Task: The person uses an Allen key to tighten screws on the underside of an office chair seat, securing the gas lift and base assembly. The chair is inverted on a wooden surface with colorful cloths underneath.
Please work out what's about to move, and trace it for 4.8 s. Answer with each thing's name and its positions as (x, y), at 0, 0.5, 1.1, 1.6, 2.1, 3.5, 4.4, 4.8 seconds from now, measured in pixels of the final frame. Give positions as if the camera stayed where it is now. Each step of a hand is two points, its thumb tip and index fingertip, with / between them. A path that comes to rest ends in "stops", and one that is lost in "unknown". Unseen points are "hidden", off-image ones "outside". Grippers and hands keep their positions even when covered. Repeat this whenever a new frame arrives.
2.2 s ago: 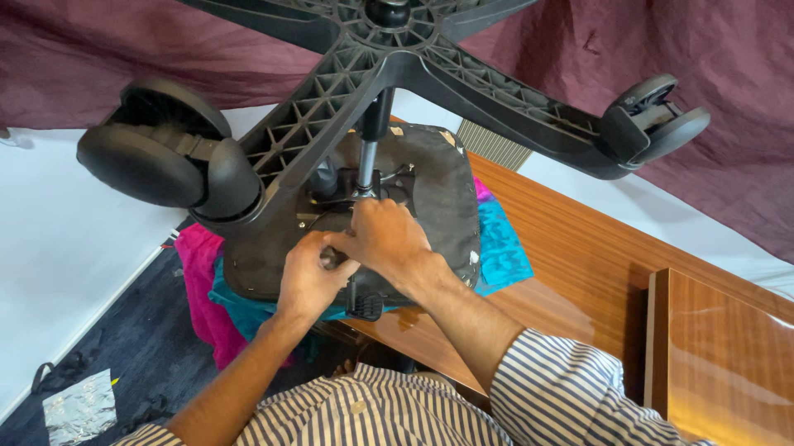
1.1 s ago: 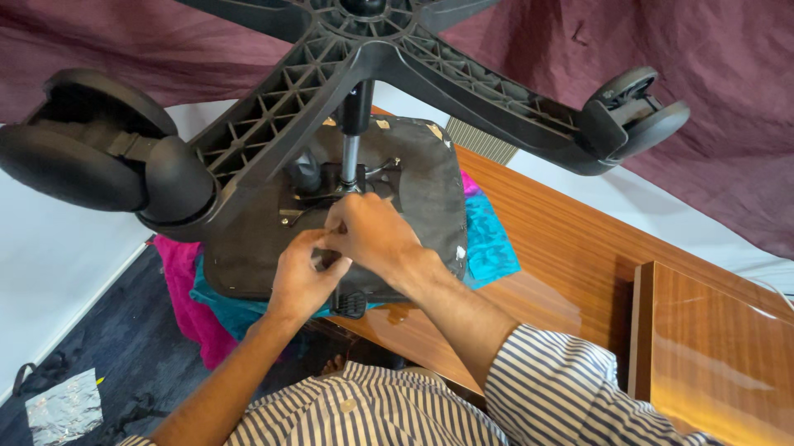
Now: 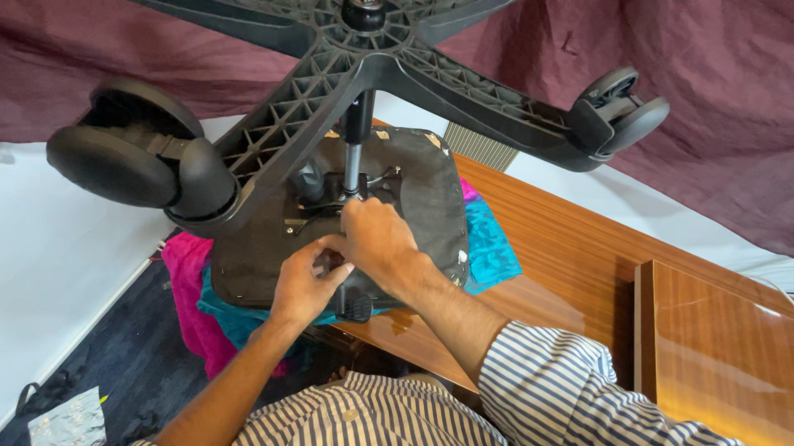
right hand: (325, 244)/(353, 234) (335, 263)/(328, 245) (324, 253)/(340, 240) (330, 249)/(333, 240) (322, 257)/(318, 239) (323, 252)/(316, 240) (327, 255)/(336, 240) (321, 251)/(337, 237)

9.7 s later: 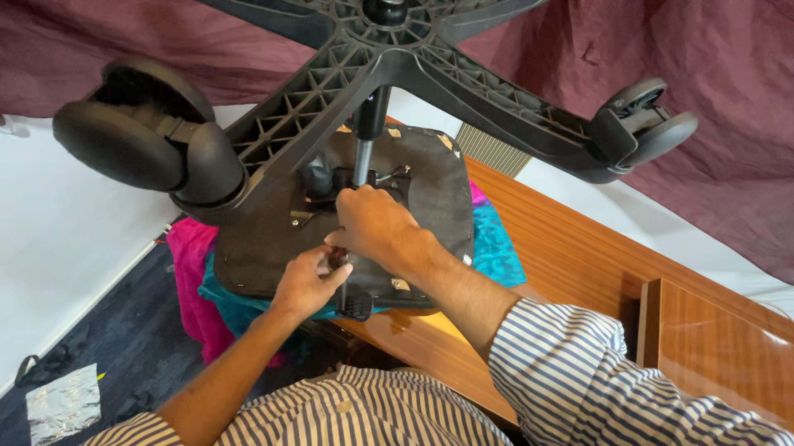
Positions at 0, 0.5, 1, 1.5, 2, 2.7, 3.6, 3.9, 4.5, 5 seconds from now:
right hand: (334, 243)/(355, 233) (348, 264)/(346, 242) (340, 253)/(360, 249) (332, 238)/(358, 256) (337, 263)/(354, 261) (349, 265)/(342, 249) (339, 254)/(345, 239) (315, 242)/(339, 238) (335, 248)/(353, 241) (350, 249)/(347, 244)

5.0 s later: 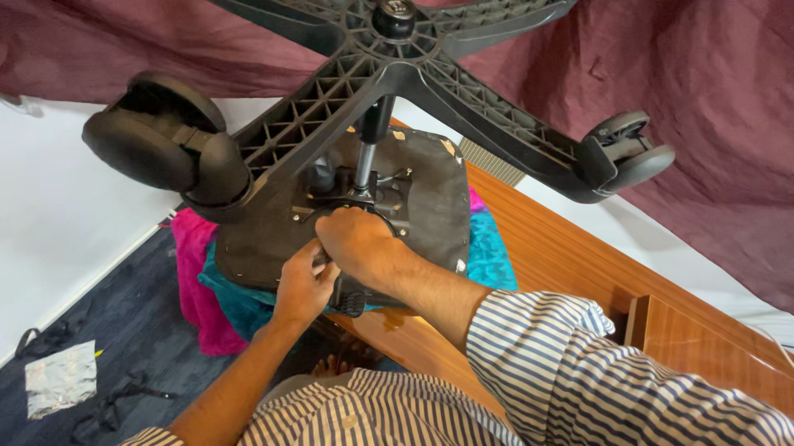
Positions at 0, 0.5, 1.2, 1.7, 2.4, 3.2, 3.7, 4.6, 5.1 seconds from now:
black-handled screwdriver tool: (323, 256) (321, 244) (315, 251) (318, 256) (321, 250) (320, 254) (321, 245) (336, 245) (401, 272)
left hand: (339, 260)/(335, 243) (333, 260)/(321, 250) (334, 261)/(324, 248) (339, 265)/(323, 253) (338, 260)/(329, 243) (342, 264)/(330, 240) (336, 256)/(328, 245) (347, 264)/(343, 247) (394, 290)/(388, 266)
right hand: (342, 250)/(341, 246) (314, 258)/(342, 248) (312, 247)/(335, 233) (316, 249)/(335, 233) (321, 256)/(326, 239) (327, 259)/(307, 248) (305, 245)/(300, 227) (336, 258)/(328, 231) (403, 279)/(399, 256)

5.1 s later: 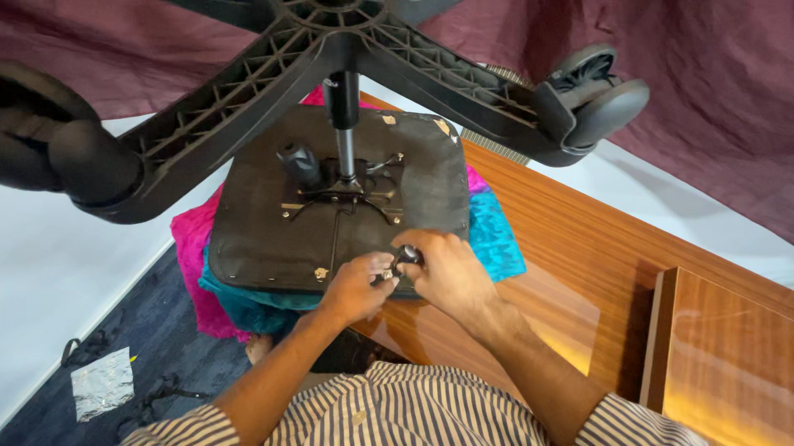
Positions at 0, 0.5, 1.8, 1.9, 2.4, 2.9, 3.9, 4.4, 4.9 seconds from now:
black-handled screwdriver tool: (404, 258) (410, 254) (409, 251) (408, 246) (398, 246) (394, 258) (384, 256) stops
left hand: (400, 277)/(394, 252) (399, 280)/(393, 269) (399, 275)/(396, 264) (398, 273)/(389, 274) (394, 270)/(385, 272) stops
right hand: (403, 265)/(398, 241) (399, 269)/(404, 247) (395, 256)/(408, 242) (391, 251)/(414, 247) (386, 240)/(406, 234) (407, 266)/(396, 256) (394, 258)/(384, 247) (381, 247)/(406, 241) (398, 262)/(400, 246)

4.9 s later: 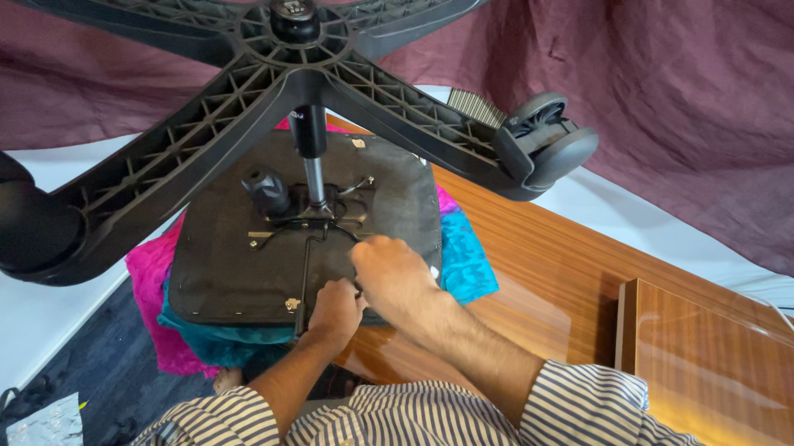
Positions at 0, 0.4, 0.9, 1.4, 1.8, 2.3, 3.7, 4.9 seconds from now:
right hand: (367, 288)/(368, 271) (376, 291)/(359, 269) (357, 272)/(377, 273) (360, 289)/(368, 297) (369, 309)/(368, 288) (347, 276)/(366, 249) (351, 264)/(359, 246) (363, 284)/(346, 275)

